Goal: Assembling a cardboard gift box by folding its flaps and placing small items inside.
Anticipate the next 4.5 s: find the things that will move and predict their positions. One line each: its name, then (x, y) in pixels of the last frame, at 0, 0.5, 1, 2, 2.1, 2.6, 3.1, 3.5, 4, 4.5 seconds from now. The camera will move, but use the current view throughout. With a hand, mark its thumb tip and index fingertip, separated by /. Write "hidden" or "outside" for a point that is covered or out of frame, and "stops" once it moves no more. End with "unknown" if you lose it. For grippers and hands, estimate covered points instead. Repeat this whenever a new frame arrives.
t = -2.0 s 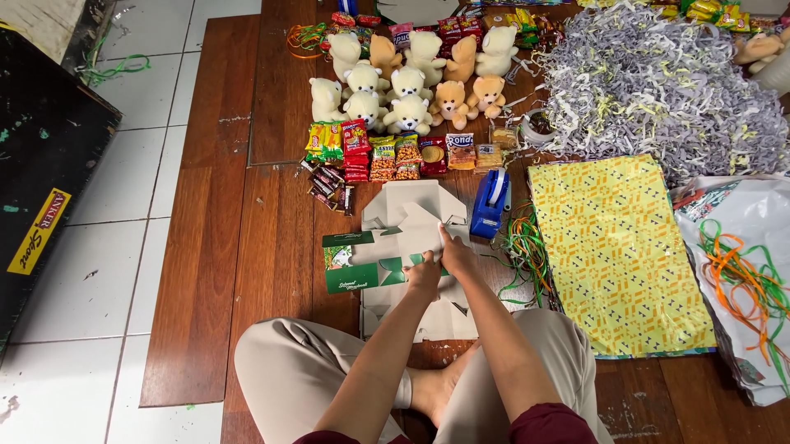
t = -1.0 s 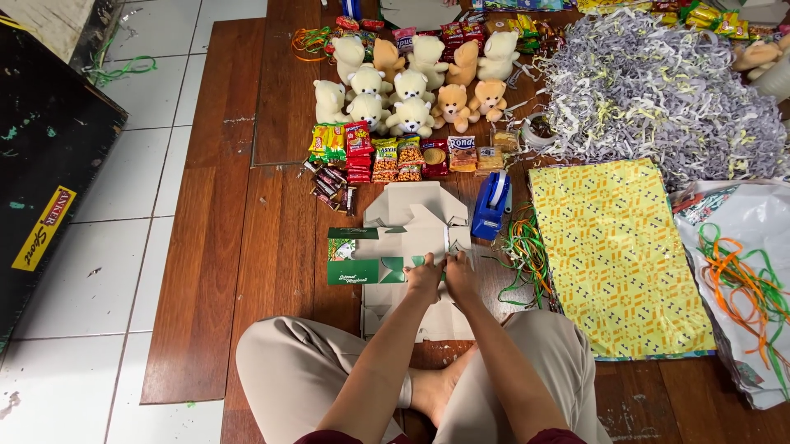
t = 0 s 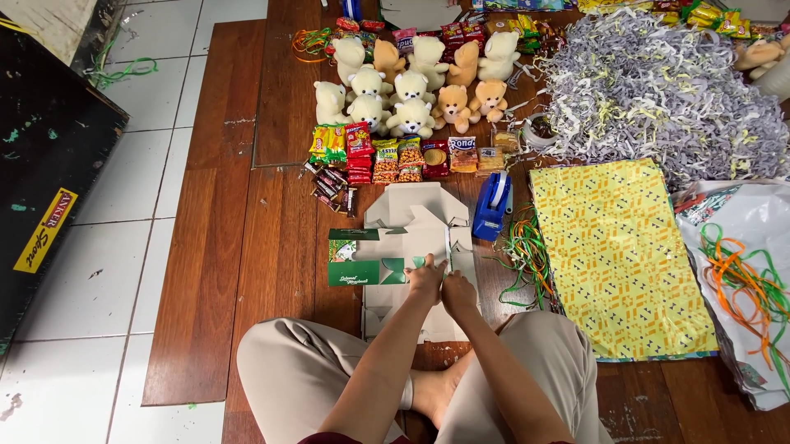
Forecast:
green and white cardboard gift box: (389, 252) (388, 253) (393, 252) (393, 252) (392, 252) (393, 253) (394, 253) (394, 252) (424, 223) (433, 241)
left hand: (435, 297)/(444, 260) (428, 301)/(444, 261) (433, 299)/(431, 271) (409, 293)/(405, 285) (409, 293)/(406, 285) (408, 294)/(404, 285) (407, 294)/(404, 286) (392, 287)/(391, 284) (398, 288)/(398, 283) (414, 289)/(414, 287)
right hand: (450, 285)/(452, 282) (450, 298)/(450, 299) (457, 272)/(460, 271) (453, 270)/(455, 265) (452, 271)/(454, 265) (451, 272)/(456, 264) (450, 274)/(455, 268) (450, 272)/(454, 266) (454, 276)/(460, 265) (434, 283)/(445, 275)

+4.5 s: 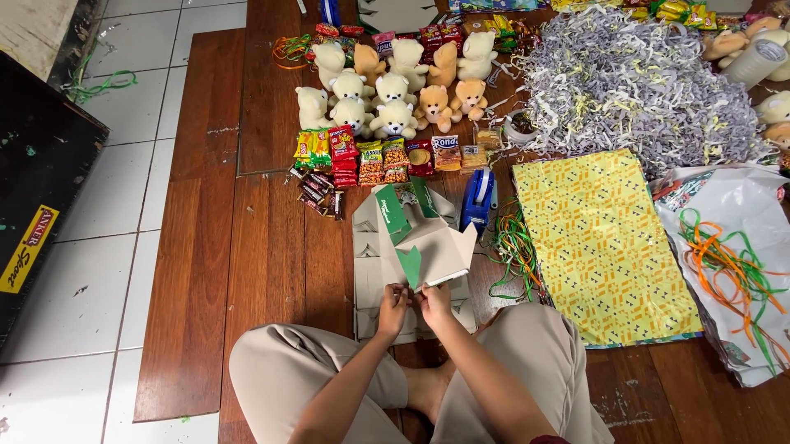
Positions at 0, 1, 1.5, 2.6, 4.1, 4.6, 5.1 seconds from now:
left hand: (404, 290)/(403, 287) (394, 281)/(383, 281) (397, 284)/(398, 287) (400, 282)/(398, 294) (396, 279)/(393, 300) (394, 284)/(399, 303) (392, 283)/(399, 305)
right hand: (424, 283)/(434, 274) (405, 280)/(406, 298) (412, 280)/(413, 297) (406, 278)/(410, 294) (406, 276)/(408, 292) (407, 277)/(406, 293) (413, 278)/(411, 295)

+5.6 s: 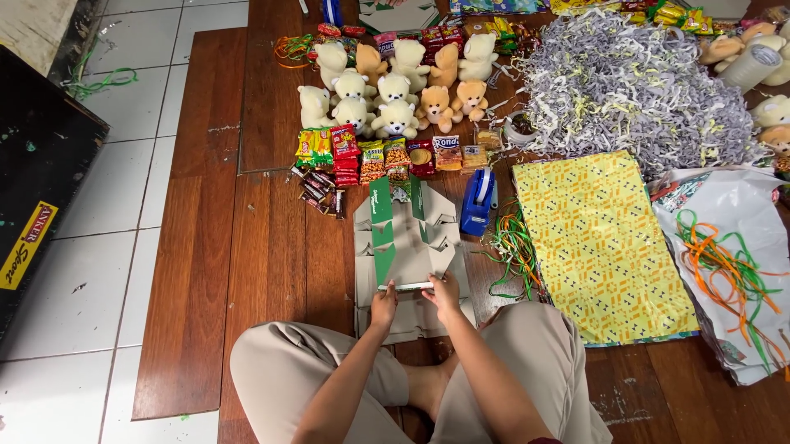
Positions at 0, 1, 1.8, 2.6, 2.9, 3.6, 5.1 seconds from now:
green and white cardboard gift box: (405, 239) (399, 240) (411, 256) stops
left hand: (391, 281)/(397, 302) (390, 277)/(401, 289) (385, 271)/(390, 277) (402, 273)/(385, 263) (399, 276)/(396, 269) (389, 270)/(386, 277) (388, 282)/(383, 276)
right hand: (429, 273)/(435, 272) (427, 292)/(424, 262) (435, 262)/(438, 256) (427, 271)/(430, 261) (425, 273)/(427, 270) (427, 265)/(437, 262) (430, 266)/(432, 259)

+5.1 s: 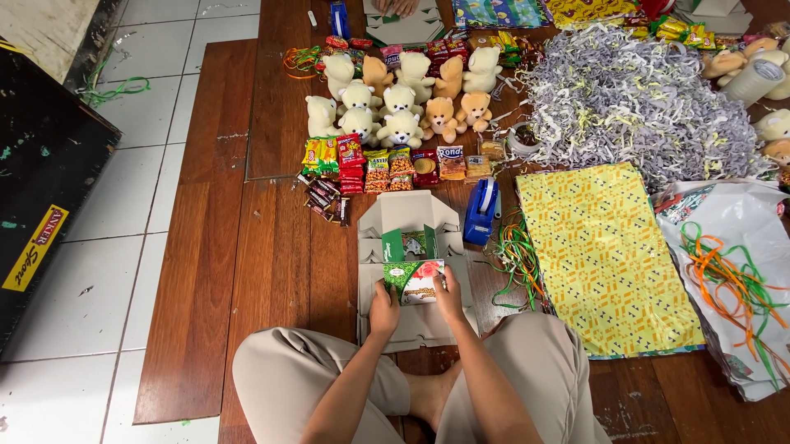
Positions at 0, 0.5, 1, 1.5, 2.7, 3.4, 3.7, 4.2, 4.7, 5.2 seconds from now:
left hand: (391, 289)/(385, 282) (391, 287)/(384, 283) (393, 290)/(382, 285) (419, 292)/(414, 270) (405, 267)/(402, 261) (409, 270)/(407, 263) (416, 283)/(412, 262) (416, 285)/(411, 262) (414, 287)/(403, 268) (415, 289)/(400, 267)
right hand: (433, 273)/(435, 266) (433, 271)/(439, 267) (430, 273)/(441, 264) (429, 273)/(440, 265) (422, 279)/(422, 260) (422, 280)/(421, 260) (421, 281)/(421, 260) stops

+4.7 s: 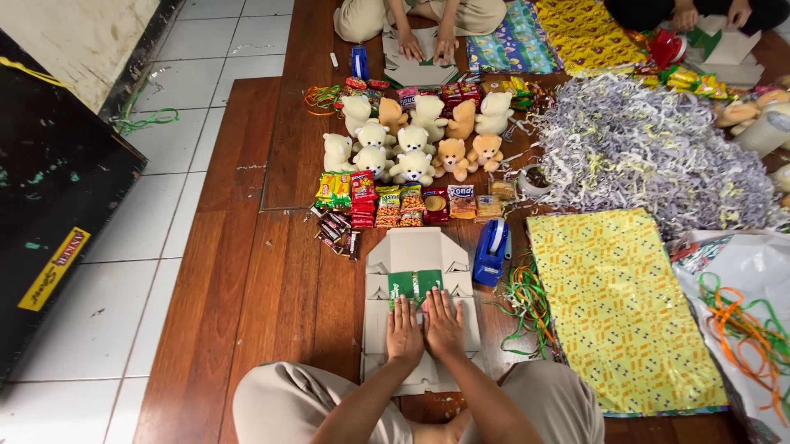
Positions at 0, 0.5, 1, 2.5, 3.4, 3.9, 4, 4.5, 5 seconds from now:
green and white cardboard gift box: (417, 296) (419, 296) (418, 297) (418, 297) (419, 303) (397, 313) (392, 315) (396, 309) (389, 299)
left hand: (422, 322)/(411, 301) (423, 323)/(409, 300) (421, 323)/(410, 301) (404, 335)/(404, 308) (377, 314)/(382, 309) (355, 304)/(324, 289) (340, 300)/(309, 290) (415, 340)/(412, 318) (410, 329)/(410, 326)
right hand: (426, 316)/(429, 292) (425, 317)/(432, 292) (422, 324)/(431, 301) (425, 337)/(427, 311) (428, 338)/(430, 322) (415, 341)/(407, 316) (434, 328)/(430, 301) (435, 323)/(435, 311) (436, 314)/(423, 311)

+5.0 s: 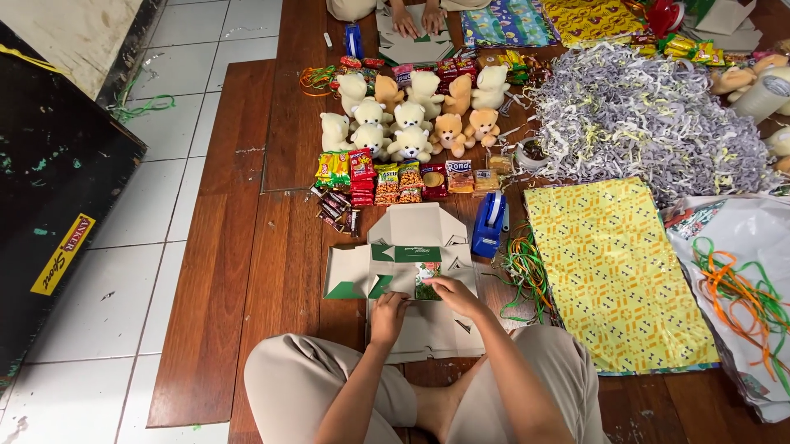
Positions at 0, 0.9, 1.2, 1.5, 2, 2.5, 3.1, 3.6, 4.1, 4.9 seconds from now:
right hand: (434, 287)/(422, 285) (452, 290)/(450, 269) (455, 291)/(456, 279) (432, 290)/(422, 276) (422, 268)/(421, 270) (527, 250)/(527, 249) (449, 302)/(462, 276) (451, 301)/(450, 299) (442, 291)/(443, 289) (429, 299)/(429, 299)

